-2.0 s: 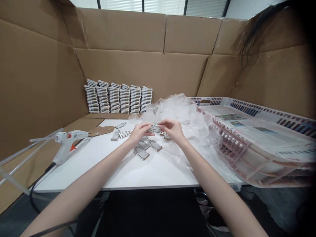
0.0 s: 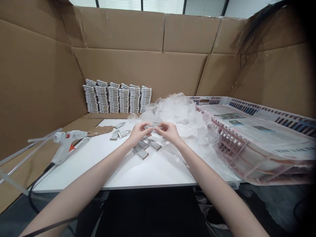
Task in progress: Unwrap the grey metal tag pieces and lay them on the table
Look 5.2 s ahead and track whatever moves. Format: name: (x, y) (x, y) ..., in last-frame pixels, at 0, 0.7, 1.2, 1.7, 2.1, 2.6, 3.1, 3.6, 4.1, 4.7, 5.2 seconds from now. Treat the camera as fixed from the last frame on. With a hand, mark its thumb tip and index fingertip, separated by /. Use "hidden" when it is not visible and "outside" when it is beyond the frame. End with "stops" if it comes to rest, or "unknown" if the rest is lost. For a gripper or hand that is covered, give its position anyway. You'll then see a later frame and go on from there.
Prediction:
grey arched metal tag: (154, 129) (156, 138) stops
grey arched metal tag: hidden hidden hidden (162, 134) (155, 127) (153, 128) (151, 128) (160, 121) (155, 127) stops
left hand: (154, 129)/(153, 126) (154, 135)/(156, 134) (164, 140)/(166, 143) (165, 139)/(168, 139) (156, 129)/(157, 126) (154, 129)/(157, 127) (153, 130)/(157, 128) (153, 134)/(162, 128) (150, 128)/(153, 127) (154, 127)/(153, 122) (153, 124)/(152, 121)
right hand: (155, 128)/(157, 130) (174, 129)/(174, 129) (179, 135)/(176, 134) (175, 132)/(176, 132) (174, 115)/(174, 118) (174, 123)/(175, 122) (168, 119)/(167, 121) (160, 122)/(160, 124) (156, 129)/(158, 130) (154, 131)/(157, 133) (155, 127)/(159, 130)

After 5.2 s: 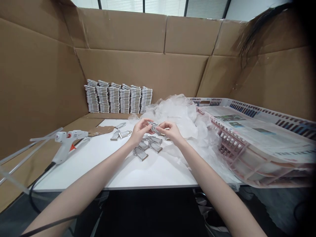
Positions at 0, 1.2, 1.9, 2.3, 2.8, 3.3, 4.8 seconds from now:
grey arched metal tag: (154, 128) (154, 128) (154, 128) (147, 129) (147, 132) stops
grey arched metal tag: hidden hidden hidden hidden hidden (142, 128) (152, 130)
left hand: (153, 125)/(153, 122) (154, 126)/(152, 123) (154, 126)/(151, 124) (145, 127)/(144, 125) (143, 132)/(144, 132) (147, 131)/(148, 132) (152, 130)/(151, 128)
right hand: (155, 128)/(159, 130) (154, 129)/(161, 127) (155, 131)/(158, 126) (165, 126)/(165, 127) (174, 128)/(173, 131) (180, 135)/(178, 135) (160, 128)/(162, 127)

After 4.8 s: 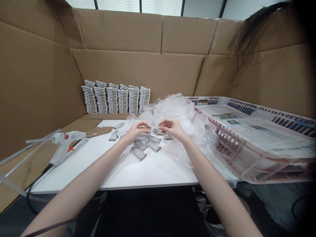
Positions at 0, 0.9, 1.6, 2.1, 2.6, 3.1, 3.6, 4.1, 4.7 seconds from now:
grey arched metal tag: (150, 130) (155, 131) (155, 132) (154, 131) (140, 125) (139, 130) stops
left hand: (150, 130)/(149, 128) (153, 134)/(154, 129) (154, 134)/(155, 130) (154, 132)/(153, 127) (140, 125)/(138, 122) (137, 129)/(138, 126) (131, 128)/(133, 126) (131, 132)/(131, 127) (130, 124)/(131, 123)
right hand: (158, 128)/(160, 127) (156, 133)/(163, 129) (157, 134)/(164, 128) (156, 132)/(159, 126) (165, 123)/(165, 123) (176, 127)/(176, 128) (176, 135)/(175, 134) (176, 134)/(175, 134) (173, 119)/(175, 121)

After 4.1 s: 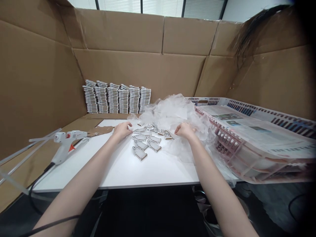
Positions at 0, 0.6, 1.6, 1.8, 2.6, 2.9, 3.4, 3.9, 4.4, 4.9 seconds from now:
grey arched metal tag: (126, 132) (127, 130) (152, 128) (152, 128) (153, 129) (153, 129) (153, 129) (153, 128) (129, 133) (129, 134)
left hand: (131, 131)/(131, 127) (131, 124)/(132, 123) (151, 130)/(154, 123) (152, 130)/(155, 125) (153, 130)/(155, 124) (152, 130)/(154, 124) (153, 130)/(154, 125) (151, 128)/(152, 123) (128, 130)/(131, 131) (128, 132)/(131, 133)
right hand: (177, 134)/(175, 134) (174, 119)/(175, 121) (155, 129)/(157, 129) (155, 129)/(158, 129) (155, 127)/(157, 128) (155, 128)/(158, 126) (153, 130)/(154, 131) (154, 130)/(154, 128) (169, 123)/(169, 125) (173, 132)/(172, 132)

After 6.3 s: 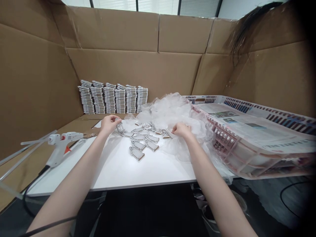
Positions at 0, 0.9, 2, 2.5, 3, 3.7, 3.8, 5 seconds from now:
grey arched metal tag: (119, 128) (130, 125) (149, 126) (150, 127) (150, 128) (148, 128) (147, 129) (120, 143)
left hand: (121, 120)/(120, 120) (133, 120)/(131, 119) (147, 126)/(147, 123) (148, 126)/(147, 123) (147, 126)/(146, 124) (148, 127)/(145, 125) (147, 127)/(144, 125) (119, 127)/(119, 123)
right hand: (174, 133)/(172, 134) (171, 114)/(171, 120) (152, 127)/(156, 126) (152, 127)/(158, 127) (151, 127)/(154, 129) (148, 130)/(151, 130) (149, 129)/(151, 129) (176, 134)/(172, 134)

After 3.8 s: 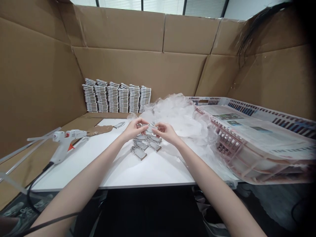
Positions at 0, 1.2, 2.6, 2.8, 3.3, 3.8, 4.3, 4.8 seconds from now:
grey arched metal tag: (150, 129) (122, 142) stops
grey arched metal tag: (119, 124) (120, 124) (127, 120) (128, 120) (129, 120) (130, 119) (140, 119) (140, 122)
left hand: (150, 127)/(147, 125) (121, 126)/(121, 122) (123, 119)/(126, 117) (125, 119)/(127, 117) (125, 118)/(128, 117) (126, 118)/(130, 117) (140, 121)/(140, 114) (145, 119)/(145, 119)
right hand: (152, 129)/(154, 129) (178, 135)/(174, 135) (175, 124)/(173, 123) (173, 124)/(174, 124) (173, 123)/(176, 124) (175, 124)/(175, 122) (163, 121)/(166, 123) (160, 123)/(162, 123)

